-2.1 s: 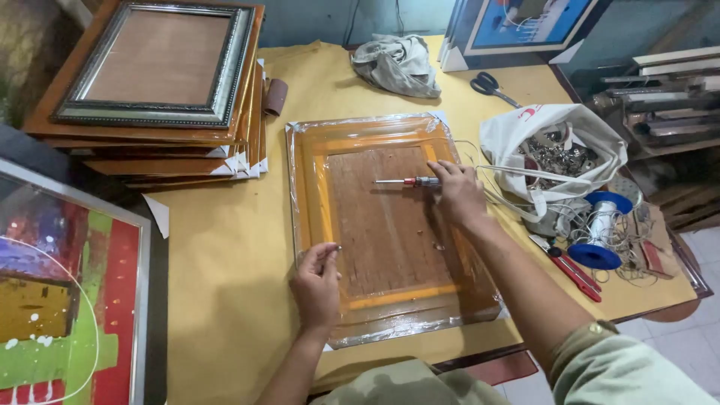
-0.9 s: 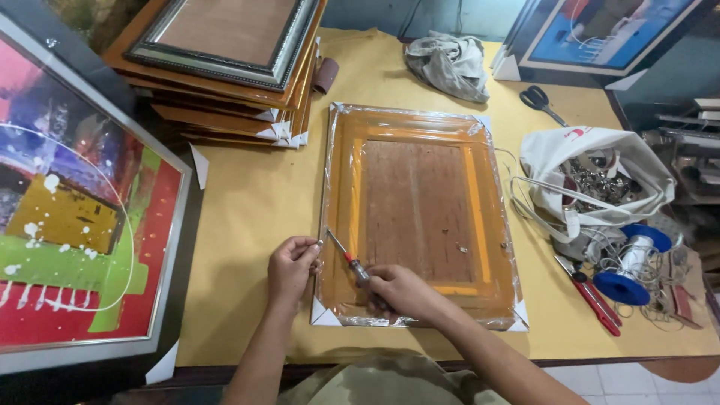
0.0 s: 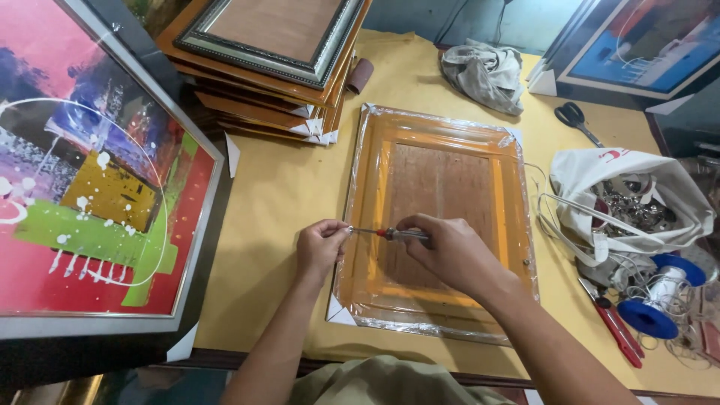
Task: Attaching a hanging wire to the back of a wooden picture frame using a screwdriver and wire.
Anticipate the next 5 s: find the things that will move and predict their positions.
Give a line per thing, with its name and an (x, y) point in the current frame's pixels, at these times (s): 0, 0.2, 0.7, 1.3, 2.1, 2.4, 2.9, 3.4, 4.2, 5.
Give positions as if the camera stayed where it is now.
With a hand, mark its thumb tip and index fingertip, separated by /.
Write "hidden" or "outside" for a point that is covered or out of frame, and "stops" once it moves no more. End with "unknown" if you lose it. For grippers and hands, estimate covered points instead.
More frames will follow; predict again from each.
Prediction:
screwdriver with red and grey handle: (389, 233) (389, 233) (384, 232) (370, 218) (362, 214) stops
right hand: (408, 244)/(397, 230) (407, 242)/(396, 229) (400, 241)/(393, 228) (389, 217)/(374, 210) (364, 208)/(367, 209) (360, 210)/(393, 201) (358, 211)/(374, 203) (356, 206)/(361, 212) (360, 204)/(387, 211) (378, 207)/(369, 219)

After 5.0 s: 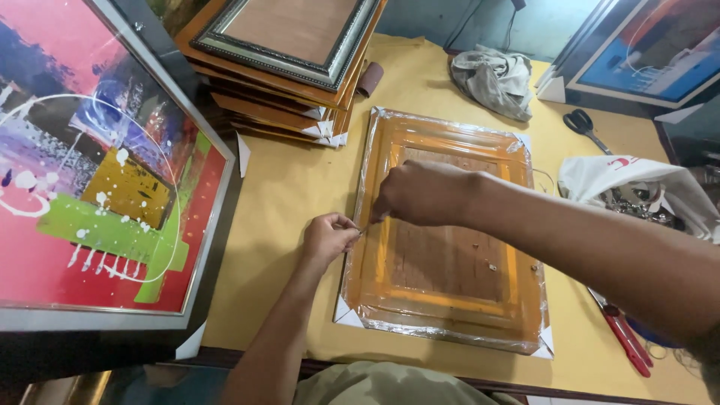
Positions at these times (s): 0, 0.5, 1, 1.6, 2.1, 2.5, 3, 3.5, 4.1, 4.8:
right hand: (393, 210)/(383, 222) (390, 212)/(383, 218) (378, 219)/(381, 223) (388, 210)/(397, 215) (392, 208)/(393, 210) (392, 218)/(387, 223) (399, 210)/(386, 216) (399, 215)/(392, 215) (381, 222)/(381, 218) (378, 199)/(382, 197)

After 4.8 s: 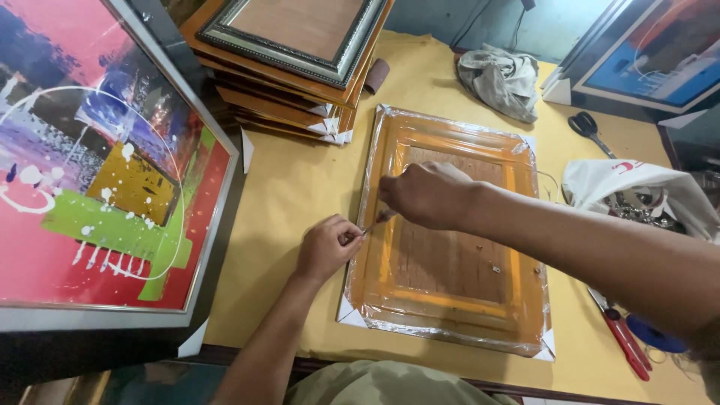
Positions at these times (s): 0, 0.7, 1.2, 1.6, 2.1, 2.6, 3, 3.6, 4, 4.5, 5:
right hand: (387, 198)/(390, 195) (404, 220)/(402, 215) (407, 212)/(400, 212) (390, 217)/(395, 190) (400, 206)/(398, 199) (394, 211)/(393, 214) (393, 219)/(389, 220) (386, 214)/(382, 216) (411, 205)/(394, 215) (398, 205)/(399, 203) (386, 215)/(380, 216)

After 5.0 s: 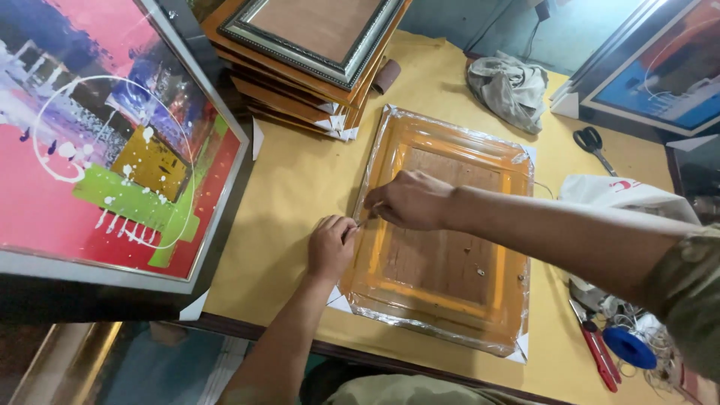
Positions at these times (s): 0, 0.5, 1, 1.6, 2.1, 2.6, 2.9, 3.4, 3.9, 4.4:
right hand: (376, 211)/(371, 211) (394, 210)/(382, 217) (382, 198)/(384, 192) (373, 199)/(371, 201) (394, 210)/(381, 220) (377, 217)/(374, 182) (394, 209)/(379, 214) (373, 205)/(378, 188) (392, 204)/(381, 215) (374, 210)/(372, 204)

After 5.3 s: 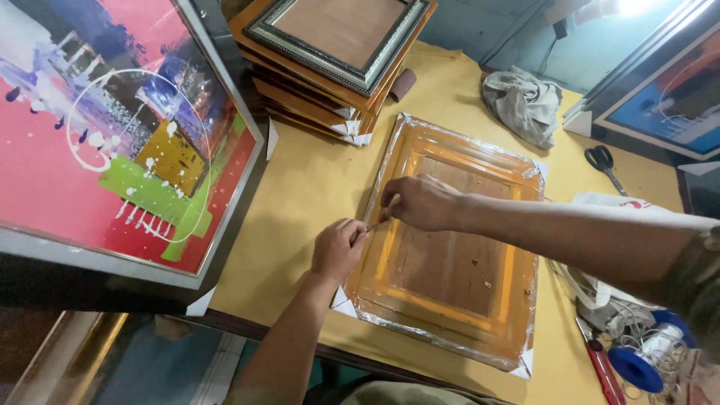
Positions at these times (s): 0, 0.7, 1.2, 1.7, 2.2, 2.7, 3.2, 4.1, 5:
right hand: (387, 210)/(382, 206) (411, 226)/(394, 229) (391, 212)/(386, 210) (411, 216)/(396, 225) (387, 210)/(381, 201) (403, 216)/(385, 226) (388, 217)/(387, 208) (399, 230)/(386, 230) (392, 225)/(391, 217)

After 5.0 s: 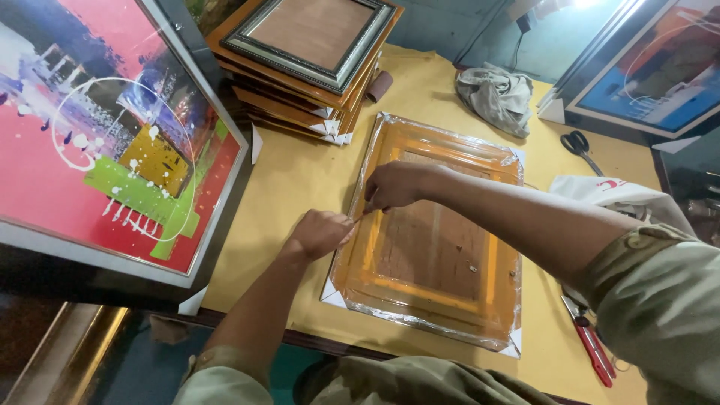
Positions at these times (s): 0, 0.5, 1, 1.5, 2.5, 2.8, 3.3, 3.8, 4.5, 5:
screwdriver with red and grey handle: (369, 208) (367, 207) (365, 208) (362, 206) (365, 209) (364, 210) (362, 206) (363, 209) (367, 206) (420, 234)
right hand: (366, 210)/(367, 205) (367, 206)/(364, 205) (381, 199)/(370, 203) (358, 201)/(356, 194) (362, 199)/(365, 198) (383, 215)/(352, 197) (361, 199)/(354, 186) (387, 203)/(368, 203) (371, 188)/(374, 198) (440, 239)/(433, 261)

